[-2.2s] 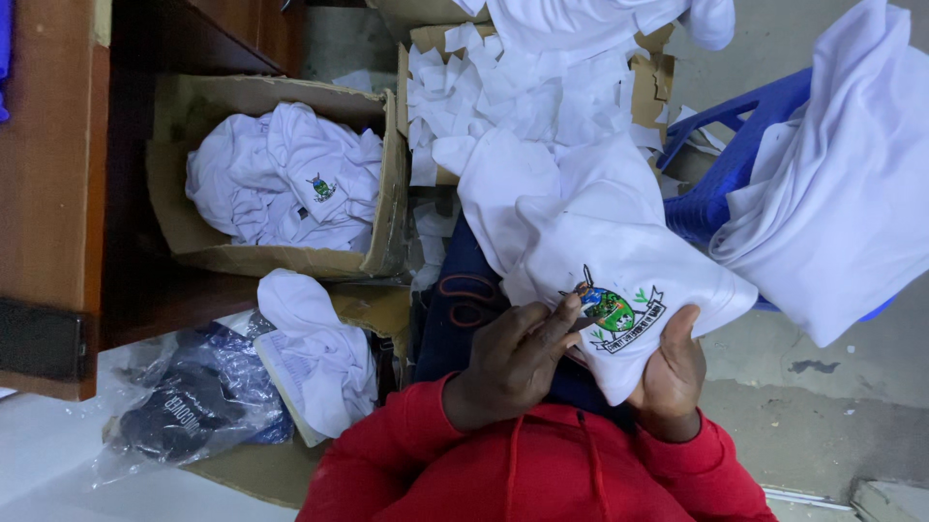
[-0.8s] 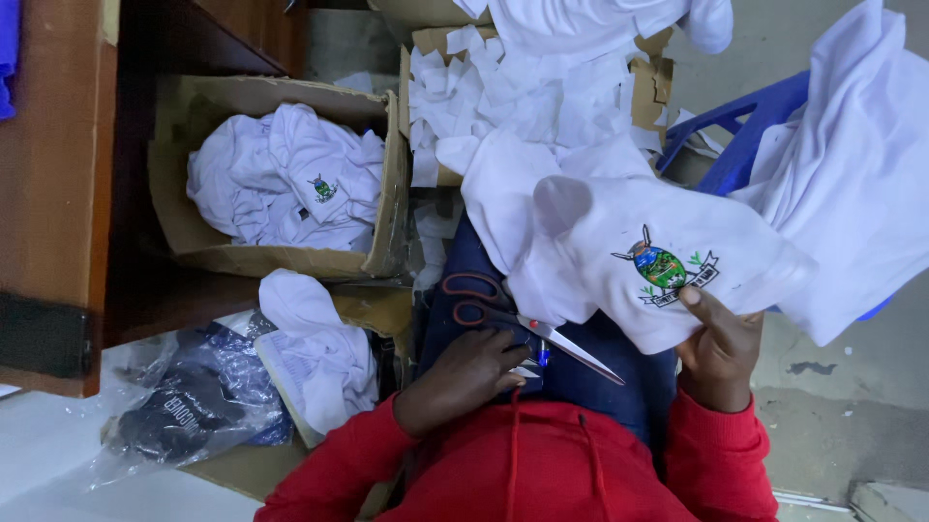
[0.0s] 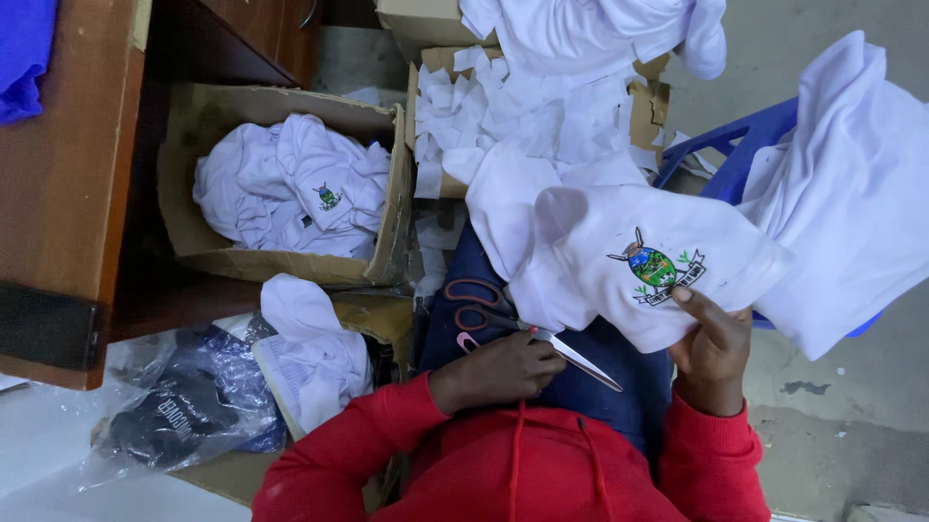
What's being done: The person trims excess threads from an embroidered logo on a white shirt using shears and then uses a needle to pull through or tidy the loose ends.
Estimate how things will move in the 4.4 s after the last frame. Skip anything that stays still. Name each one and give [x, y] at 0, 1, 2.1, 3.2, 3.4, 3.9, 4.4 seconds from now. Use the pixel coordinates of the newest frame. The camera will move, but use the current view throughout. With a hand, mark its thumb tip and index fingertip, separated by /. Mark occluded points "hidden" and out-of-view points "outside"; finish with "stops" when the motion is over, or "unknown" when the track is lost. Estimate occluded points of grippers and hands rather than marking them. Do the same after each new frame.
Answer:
white shirt with embroidered crest: [617, 246] [600, 244] [586, 245] [583, 244] [581, 243] [586, 247] [594, 246]
blue lighter: hidden [562, 275] [555, 276] [551, 272] [548, 270] [547, 262] [557, 271]
left hand: [542, 375]/[540, 376] [573, 286]/[582, 270] [552, 257]/[546, 300] [547, 257]/[540, 291] [543, 252]/[538, 288] [543, 248]/[541, 283] [558, 261]/[546, 291]
right hand: [678, 290]/[702, 234] [649, 293]/[628, 247] [644, 302]/[600, 278] [650, 302]/[603, 269] [655, 298]/[603, 272] [650, 286]/[602, 272] [675, 297]/[614, 271]

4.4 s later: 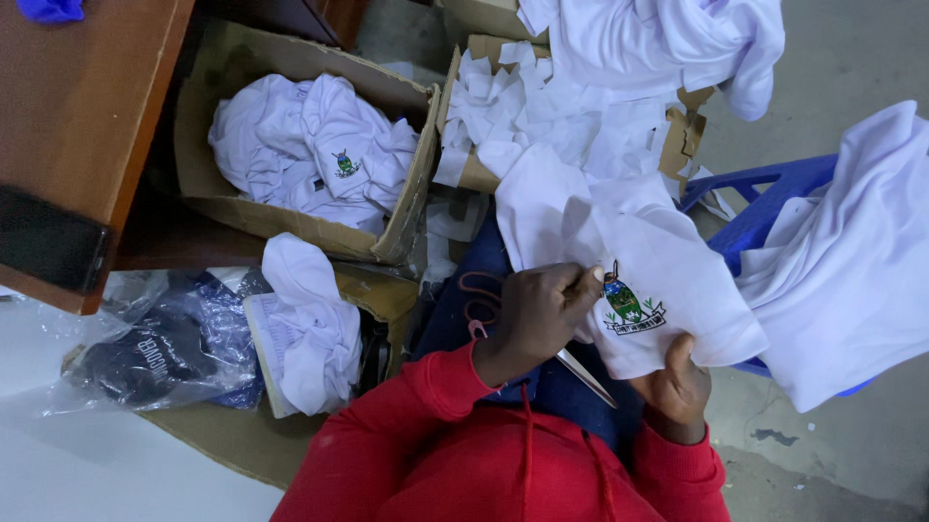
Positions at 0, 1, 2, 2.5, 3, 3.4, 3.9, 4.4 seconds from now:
blue lighter: [597, 280] [663, 376] [634, 291] [641, 299] [646, 309] [643, 317] [635, 305] [609, 328]
left hand: [601, 269]/[579, 298] [645, 381]/[663, 386] [623, 269]/[599, 321] [638, 287]/[602, 326] [643, 303]/[603, 337] [639, 314]/[601, 343] [631, 302]/[597, 330] [602, 265]/[576, 290]
right hand: [701, 326]/[641, 290] [700, 319]/[619, 289] [664, 340]/[641, 305] [678, 334]/[635, 300] [687, 334]/[641, 305] [697, 331]/[650, 294] [706, 332]/[658, 285] [720, 331]/[674, 274]

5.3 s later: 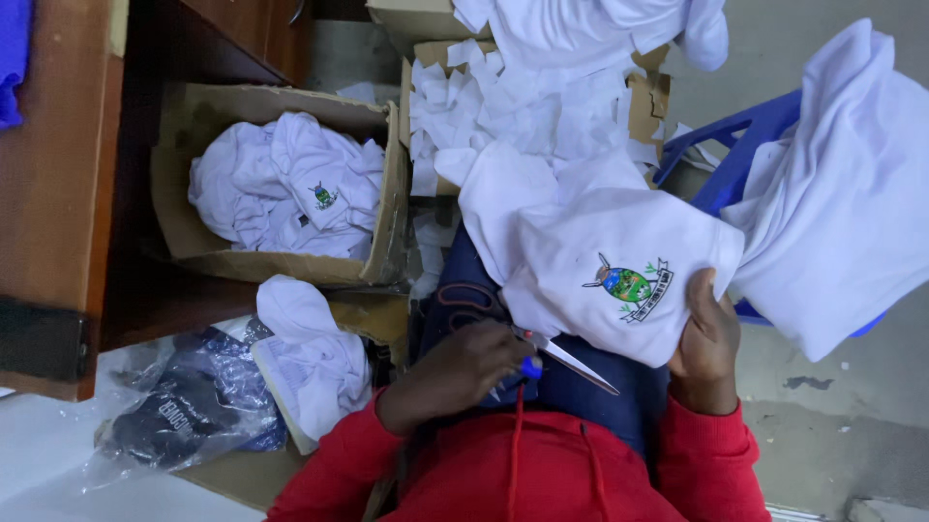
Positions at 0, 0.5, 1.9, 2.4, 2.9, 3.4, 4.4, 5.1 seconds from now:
small pink-handled thread snips: [493, 387] [490, 375] [573, 320] [574, 324] [578, 327] [578, 330] [577, 333] [582, 338]
blue lighter: [528, 370] [539, 388] stops
left hand: [518, 369]/[536, 349] [468, 382]/[502, 364] [582, 325]/[595, 291] [582, 329]/[599, 296] [582, 337]/[601, 302] [581, 338]/[601, 301] [580, 341]/[600, 310] [581, 344]/[597, 318]
right hand: [709, 268]/[694, 238] [696, 265]/[681, 229] [637, 302]/[640, 275] [628, 311]/[634, 277] [624, 320]/[628, 290] [630, 324]/[629, 301] [624, 315]/[621, 293] [629, 318]/[627, 292]

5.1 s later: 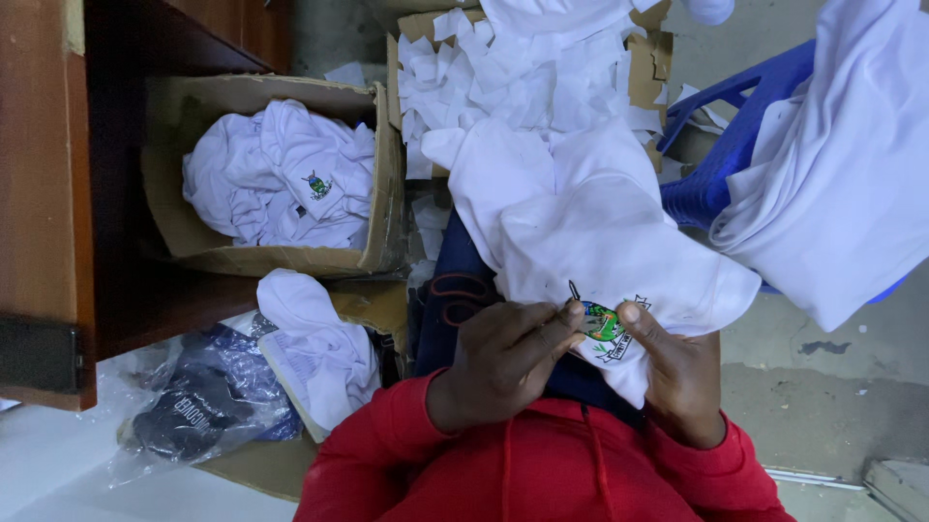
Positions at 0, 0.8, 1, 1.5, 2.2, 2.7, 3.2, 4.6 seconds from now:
small pink-handled thread snips: [575, 331] [577, 330] [578, 329] [580, 325] [567, 320] [560, 317] [569, 327] [576, 326]
left hand: [575, 336]/[589, 310] [577, 339]/[590, 313] [569, 333]/[583, 315] [580, 331]/[591, 309] [568, 330]/[560, 303] [568, 326]/[560, 302] [574, 335]/[567, 303] [581, 337]/[578, 308]
right hand: [626, 305]/[624, 277] [618, 306]/[621, 280] [610, 305]/[615, 280] [615, 298]/[622, 269] [644, 300]/[639, 255] [626, 308]/[620, 273] [639, 307]/[647, 265] [638, 310]/[648, 276]

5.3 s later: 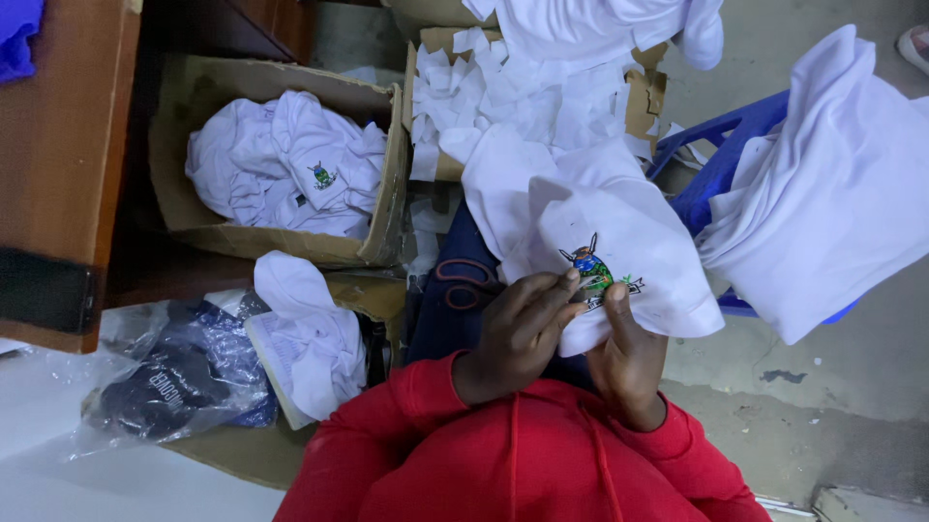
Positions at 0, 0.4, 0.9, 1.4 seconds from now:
small pink-handled thread snips: [573, 294] [570, 299] [570, 302] [568, 313]
left hand: [580, 306]/[580, 275] [574, 308]/[573, 277] [573, 310]/[578, 289] [571, 322]/[580, 291]
right hand: [619, 285]/[633, 255] [635, 299]/[635, 273] [625, 311]/[631, 281] [622, 300]/[627, 271]

